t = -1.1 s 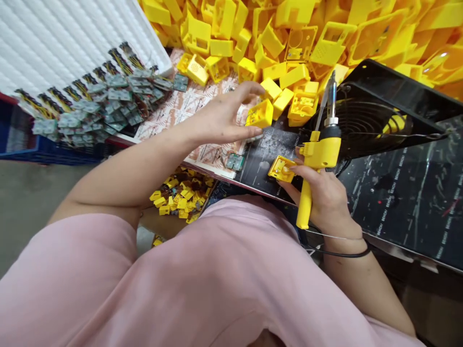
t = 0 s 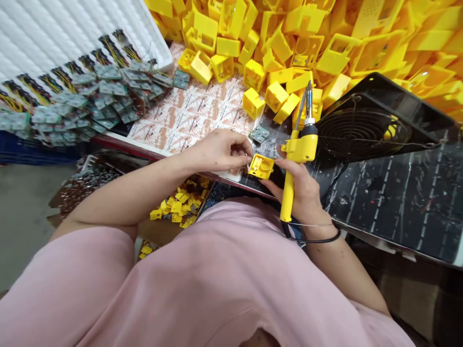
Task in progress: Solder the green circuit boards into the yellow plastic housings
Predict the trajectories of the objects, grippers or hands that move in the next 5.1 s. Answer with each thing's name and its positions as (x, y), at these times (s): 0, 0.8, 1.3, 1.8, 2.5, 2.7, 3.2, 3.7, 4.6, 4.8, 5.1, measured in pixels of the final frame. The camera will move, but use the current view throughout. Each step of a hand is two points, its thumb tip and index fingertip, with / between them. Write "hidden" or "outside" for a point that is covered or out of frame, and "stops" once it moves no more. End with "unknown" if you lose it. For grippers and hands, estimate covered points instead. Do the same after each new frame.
yellow soldering gun: (300, 149) (304, 174) (307, 191) (312, 194) (313, 201) (311, 201) (312, 198) (326, 184) (339, 184) (358, 182) (436, 198)
yellow plastic housing: (261, 167) (264, 165) (264, 165) (264, 165) (264, 165) (264, 165) (264, 165) (264, 165) (229, 163) hidden hidden
yellow plastic housing: (253, 103) (253, 103) (253, 103) (253, 103) (253, 103) (253, 103) (253, 103) (253, 103) (223, 135) hidden hidden
green circuit board: (259, 135) (259, 135) (259, 135) (259, 135) (259, 135) (259, 135) (259, 135) (259, 135) (209, 152) hidden hidden
left hand: (247, 160)/(250, 161) (252, 153)/(250, 154) (253, 153)/(249, 156) (253, 153)/(249, 155) (250, 161)/(249, 166) (252, 161)/(249, 165) (251, 161)/(246, 165) (252, 160)/(247, 164) (191, 161)/(201, 154) unknown

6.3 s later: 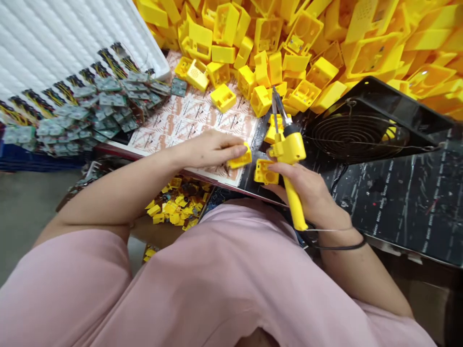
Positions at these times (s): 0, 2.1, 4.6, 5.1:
yellow soldering gun: (289, 150) (324, 159) (284, 189) (308, 186)
yellow plastic housing: (239, 157) (248, 164) stops
yellow plastic housing: (266, 173) (276, 172) stops
left hand: (246, 149)/(239, 152) (218, 178)/(220, 191) (237, 156)/(239, 157) (241, 153)/(239, 154)
right hand: (266, 180)/(262, 166) (279, 180)/(293, 165) (285, 200)/(298, 206) (304, 197)/(325, 184)

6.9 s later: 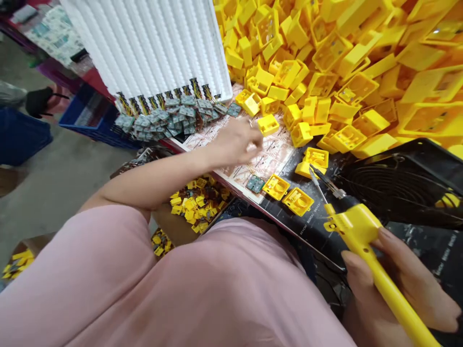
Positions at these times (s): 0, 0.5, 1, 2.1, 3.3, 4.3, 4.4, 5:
yellow soldering gun: hidden (347, 202) (325, 189) (338, 197) hidden (361, 210) (338, 201) (393, 238)
yellow plastic housing: (298, 201) (298, 201) (291, 195) (296, 200) (289, 195) (289, 195) (296, 201) (292, 193)
green circuit board: (234, 109) (234, 112) (249, 75) (255, 183) hidden hidden hidden hidden
left hand: (258, 147)/(258, 148) (243, 108)/(238, 109) (249, 60)/(261, 64) (275, 186)/(274, 188) (274, 175)/(278, 178) (270, 168)/(269, 169) (269, 168)/(268, 168) (281, 184)/(277, 184)

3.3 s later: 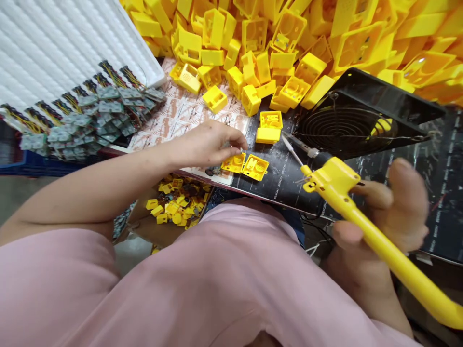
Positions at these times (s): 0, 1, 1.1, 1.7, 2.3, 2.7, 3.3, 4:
yellow soldering gun: hidden (314, 160) (295, 159) (342, 176) (298, 199) (289, 195) (316, 187) hidden
left hand: (235, 153)/(241, 155) (229, 146)/(231, 148) (227, 146)/(228, 147) (246, 159)/(244, 160) (246, 158)/(243, 159) (246, 159)/(242, 161) (250, 159)/(247, 158) (243, 155)/(244, 160)

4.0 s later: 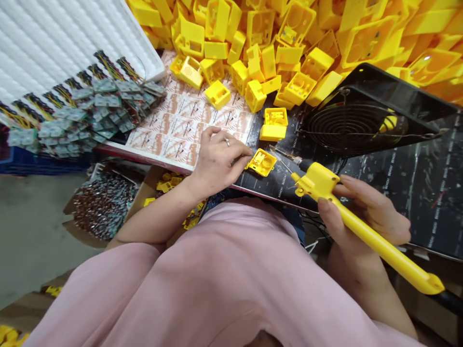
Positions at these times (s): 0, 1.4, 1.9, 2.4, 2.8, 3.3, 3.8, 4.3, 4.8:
yellow soldering gun: hidden (325, 183) (342, 182) (308, 108) (336, 157) (302, 145) (293, 142) (294, 138) (274, 138)
yellow plastic housing: (276, 117) (276, 117) (276, 117) (275, 117) (284, 167) (281, 164) (274, 165) (266, 167) (263, 170)
yellow plastic housing: (273, 132) (273, 132) (273, 132) (273, 132) (280, 120) (235, 154) (251, 166) stops
green circuit board: hidden hidden hidden hidden hidden hidden hidden outside (210, 147)
left hand: (247, 153)/(248, 158) (255, 148)/(250, 154) (251, 157)/(250, 139) unknown

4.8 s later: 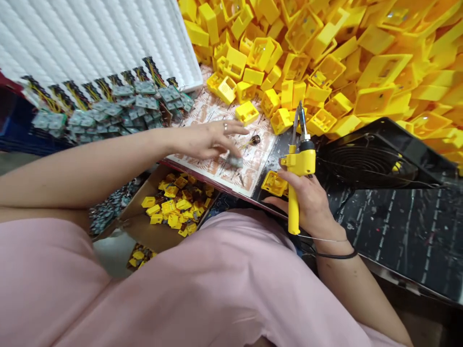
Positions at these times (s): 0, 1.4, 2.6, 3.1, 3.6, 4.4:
yellow soldering gun: (300, 163) (304, 165) (293, 169) (284, 162) (362, 216) (300, 208)
yellow plastic housing: (284, 189) (288, 189) (281, 195) (287, 193) (295, 192) (295, 192)
yellow plastic housing: (273, 183) (273, 183) (273, 183) (262, 179) stops
green circuit board: (235, 159) (247, 159) (218, 135) (225, 139) stops
left hand: (224, 144)/(240, 154) (223, 124)/(218, 119) (212, 157)/(208, 154) (233, 165)/(234, 167) (252, 168)/(251, 169) (252, 168)/(248, 171)
right hand: (271, 193)/(277, 171) (271, 190)/(282, 170) (266, 195)/(270, 177) (261, 188)/(265, 168) (342, 235)/(378, 209) (302, 225)/(309, 229)

